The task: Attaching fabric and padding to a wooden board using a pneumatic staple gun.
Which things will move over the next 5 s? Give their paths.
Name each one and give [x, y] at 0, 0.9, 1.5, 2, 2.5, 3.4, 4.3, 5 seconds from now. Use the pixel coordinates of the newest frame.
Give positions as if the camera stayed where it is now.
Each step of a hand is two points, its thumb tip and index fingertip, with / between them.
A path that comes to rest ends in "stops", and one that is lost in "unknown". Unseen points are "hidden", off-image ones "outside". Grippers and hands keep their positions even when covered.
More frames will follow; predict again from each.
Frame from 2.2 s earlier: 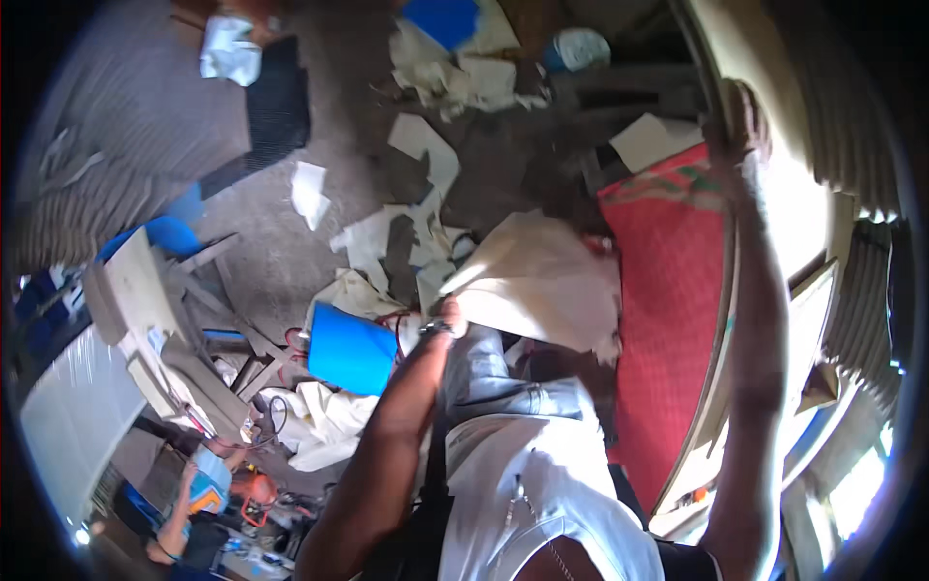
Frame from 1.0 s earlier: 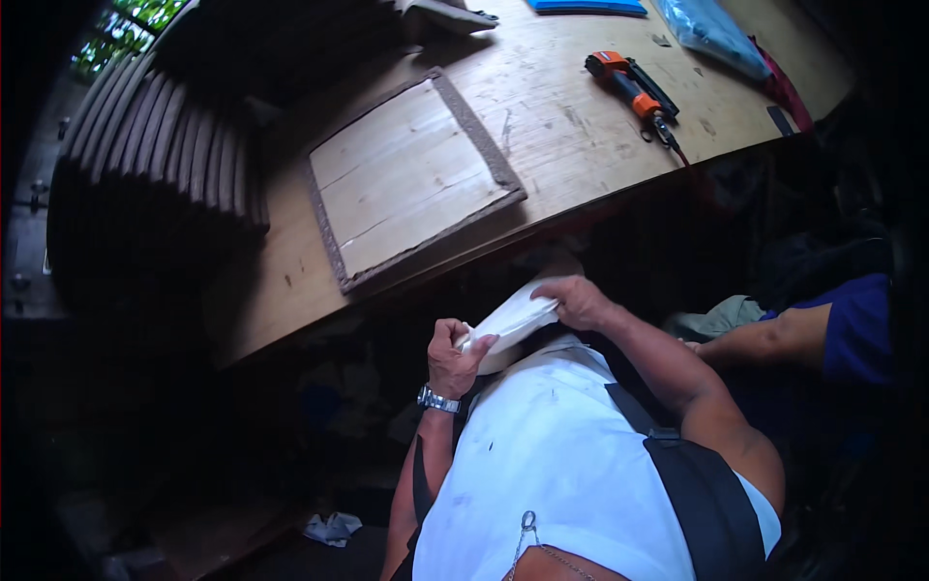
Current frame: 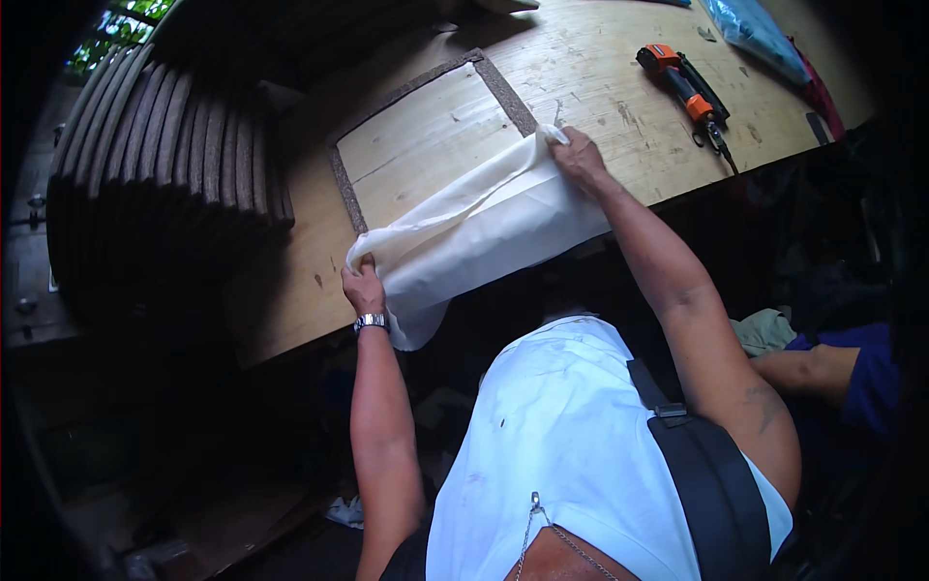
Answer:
white fabric sheet: [472, 225] [507, 289] [482, 238] [515, 231] [469, 241] [475, 221] [489, 225] [489, 221]
left hand: [366, 251]/[360, 254] [380, 313]/[384, 306] [336, 232]/[337, 234] [380, 194]/[369, 194] [342, 200]/[342, 202] [330, 255]/[335, 248] [345, 219]/[343, 215] [350, 203]/[347, 195]
right hand: [550, 139]/[555, 140] [647, 218]/[643, 217] [567, 100]/[568, 102] [612, 101]/[614, 107] unknown

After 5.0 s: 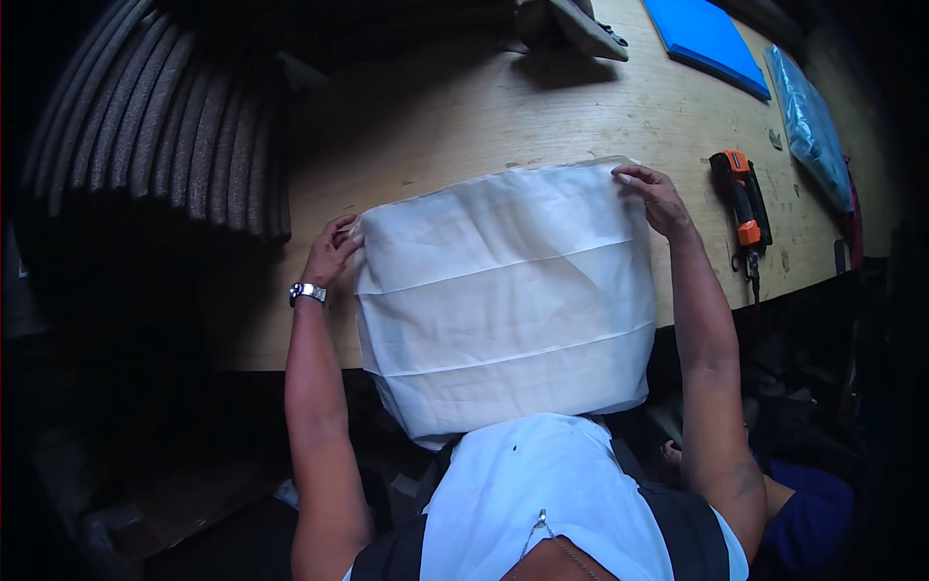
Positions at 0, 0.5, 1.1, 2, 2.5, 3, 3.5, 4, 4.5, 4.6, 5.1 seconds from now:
white fabric sheet: [505, 298] [501, 295] [502, 304] [529, 307] [564, 308] [535, 302] [529, 340] [517, 330] [529, 308] [534, 310] [523, 308]
orange pneumatic staple gun: [740, 200] [740, 200] [740, 200] [740, 200] [740, 200] [735, 190] [733, 196] [758, 206] [679, 219] [674, 214] [637, 204]
left hand: [354, 235]/[350, 221] [315, 238]/[319, 227] [323, 253]/[321, 244] [573, 166]/[568, 149] [600, 180]/[594, 183] [555, 167]/[553, 171] [505, 282]/[506, 276] [526, 217]/[530, 210] [578, 176]/[570, 163] [583, 182]/[575, 167] [582, 181]/[571, 149]
right hand: [624, 179]/[617, 171] [630, 179]/[624, 167] [633, 196]/[628, 184] [605, 169]/[605, 178] [597, 179]/[582, 184] [724, 196]/[751, 185] [727, 213]/[744, 192] [753, 211]/[751, 198] [698, 212]/[678, 234] [698, 200]/[666, 228] [648, 178]/[636, 215]

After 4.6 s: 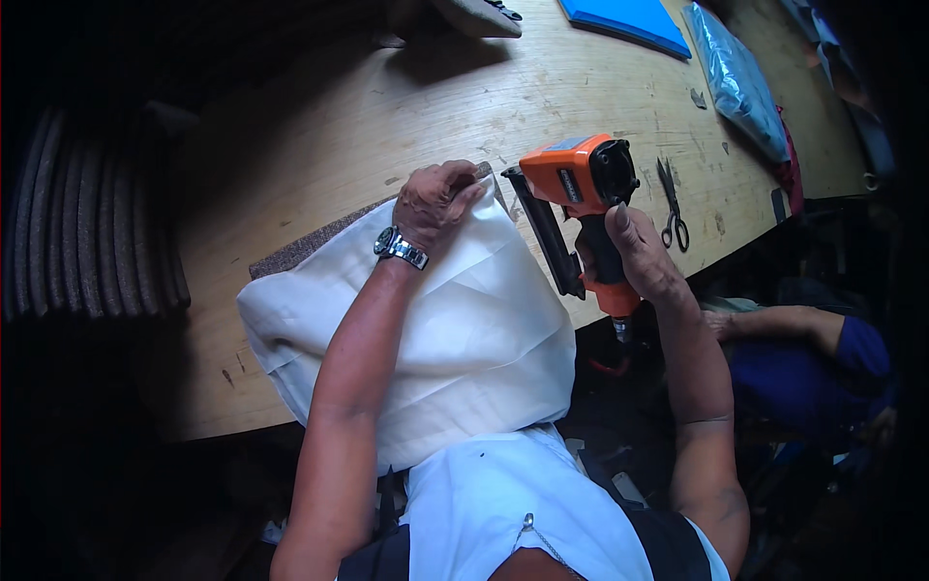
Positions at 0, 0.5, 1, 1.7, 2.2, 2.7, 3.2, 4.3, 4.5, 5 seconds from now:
white fabric sheet: [443, 334] [432, 332] [432, 326] [396, 335] [381, 338] [412, 344] [418, 348] [413, 354] [409, 343] [425, 363]
orange pneumatic staple gun: [584, 215] [540, 206] [559, 202] [594, 206] stops
left hand: [477, 184]/[466, 168] [477, 182]/[459, 149] [474, 188]/[459, 154] [247, 295]/[249, 290] [221, 269]/[214, 262] [329, 375]/[316, 359] [534, 413]/[542, 403] [554, 411]/[546, 413] [548, 403]/[540, 402] [557, 417]/[549, 414]
right hand: [613, 200]/[577, 229] [547, 179]/[541, 216] [543, 179]/[554, 213] [583, 225]/[600, 196] [545, 393]/[557, 372] [552, 407]/[549, 403] [553, 419]/[548, 417] [563, 367]/[559, 360] [560, 373]/[558, 366] [550, 394]/[549, 394]

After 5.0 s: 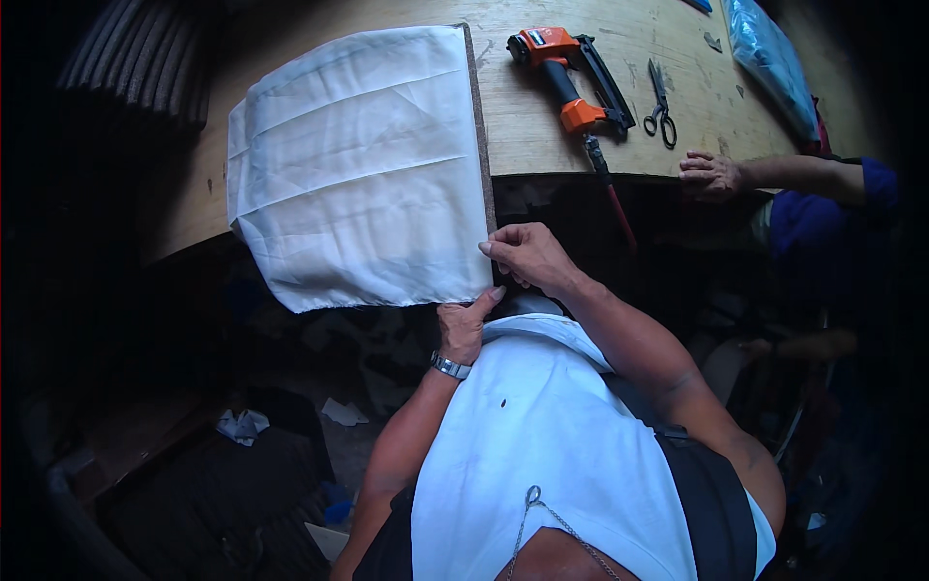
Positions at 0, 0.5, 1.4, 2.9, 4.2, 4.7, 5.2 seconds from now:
white fabric sheet: [363, 174] [354, 169] [350, 170] [358, 155] [315, 132] [317, 153] [320, 148]
orange pneumatic staple gun: [572, 81] [572, 81] [572, 81] [572, 81] [567, 68] [495, 185] [493, 185]
left hand: [496, 289]/[490, 288] [346, 333]/[348, 327] [422, 265]/[417, 233] [458, 246]/[466, 218] [434, 205]/[436, 182] [436, 208]/[442, 195] [440, 212]/[441, 199]
right hand: [486, 246]/[489, 255] [495, 237]/[498, 244] [483, 243]/[483, 247] [475, 257]/[476, 226] [557, 88]/[577, 80] [505, 188]/[530, 203] [490, 194]/[519, 200]

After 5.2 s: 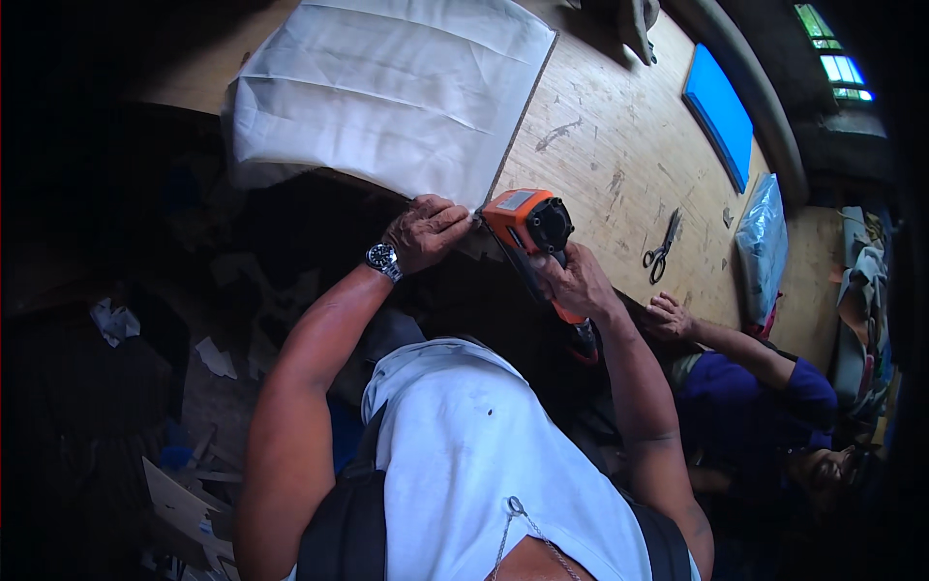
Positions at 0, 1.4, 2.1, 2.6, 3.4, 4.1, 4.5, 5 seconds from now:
white fabric sheet: [392, 99] [410, 69] [484, 67] [435, 104] [308, 154] [303, 129] [279, 120] [290, 116]
wooden board with brown fabric border: [409, 96] [414, 83] [470, 96] [438, 91] stops
orange pneumatic staple gun: [540, 247] [610, 207] [621, 189] stops
black scissors: [662, 248] [662, 248] [662, 263] [677, 270] [402, 318] [378, 272] [349, 192] [306, 81]
narrow white fabric strip: hidden hidden hidden hidden hidden [347, 254] [330, 225] [322, 226]
left hand: [457, 232]/[469, 222] [300, 99]/[293, 72] [388, 171]/[363, 134] [350, 254]/[365, 243] [359, 299]/[364, 294] [353, 299]/[359, 292] [335, 302]/[333, 300] [315, 328]/[315, 324]
right hand: [531, 252]/[541, 268] [570, 216]/[602, 194] [648, 280]/[650, 285] [659, 302]/[656, 282] [386, 359]/[431, 341] [368, 315]/[412, 323] [346, 229]/[389, 240] [305, 104]/[342, 110]

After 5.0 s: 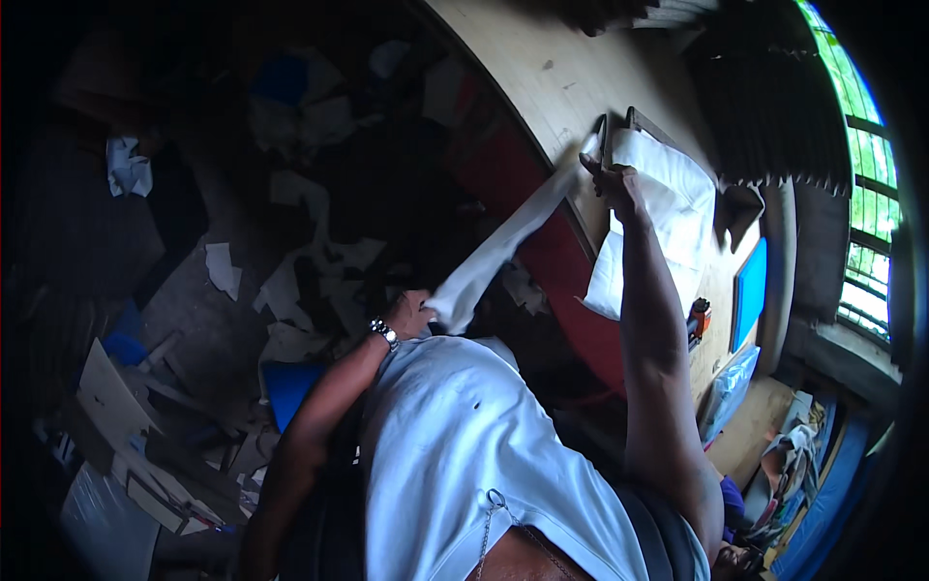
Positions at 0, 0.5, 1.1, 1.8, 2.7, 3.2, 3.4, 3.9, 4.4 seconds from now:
white fabric sheet: [660, 218] [660, 218] [704, 268] [571, 168] [675, 241] [695, 254] [705, 263] [671, 236] [666, 233]
wooden board with brown fabric border: [656, 203] [656, 203] [660, 230] [563, 158] [661, 223] stops
black scissors: [604, 148] [526, 292] [660, 384] [681, 337] [684, 366] stops
narrow white fabric strip: [505, 240] [220, 324] hidden hidden hidden hidden hidden hidden hidden
left hand: [431, 314]/[427, 308] [279, 296]/[270, 290] [641, 233]/[656, 210] [488, 143]/[457, 138] [594, 331]/[586, 326] [618, 313]/[615, 309] [623, 317]/[618, 311] [591, 336]/[587, 329] [609, 302]/[594, 317]
right hand: [584, 157]/[598, 182] [518, 336]/[540, 323] [650, 372]/[649, 391] [659, 340]/[665, 346] [617, 328]/[606, 329] [636, 320]/[627, 310] [665, 298]/[642, 284] [604, 328]/[580, 333] [591, 325]/[577, 316]

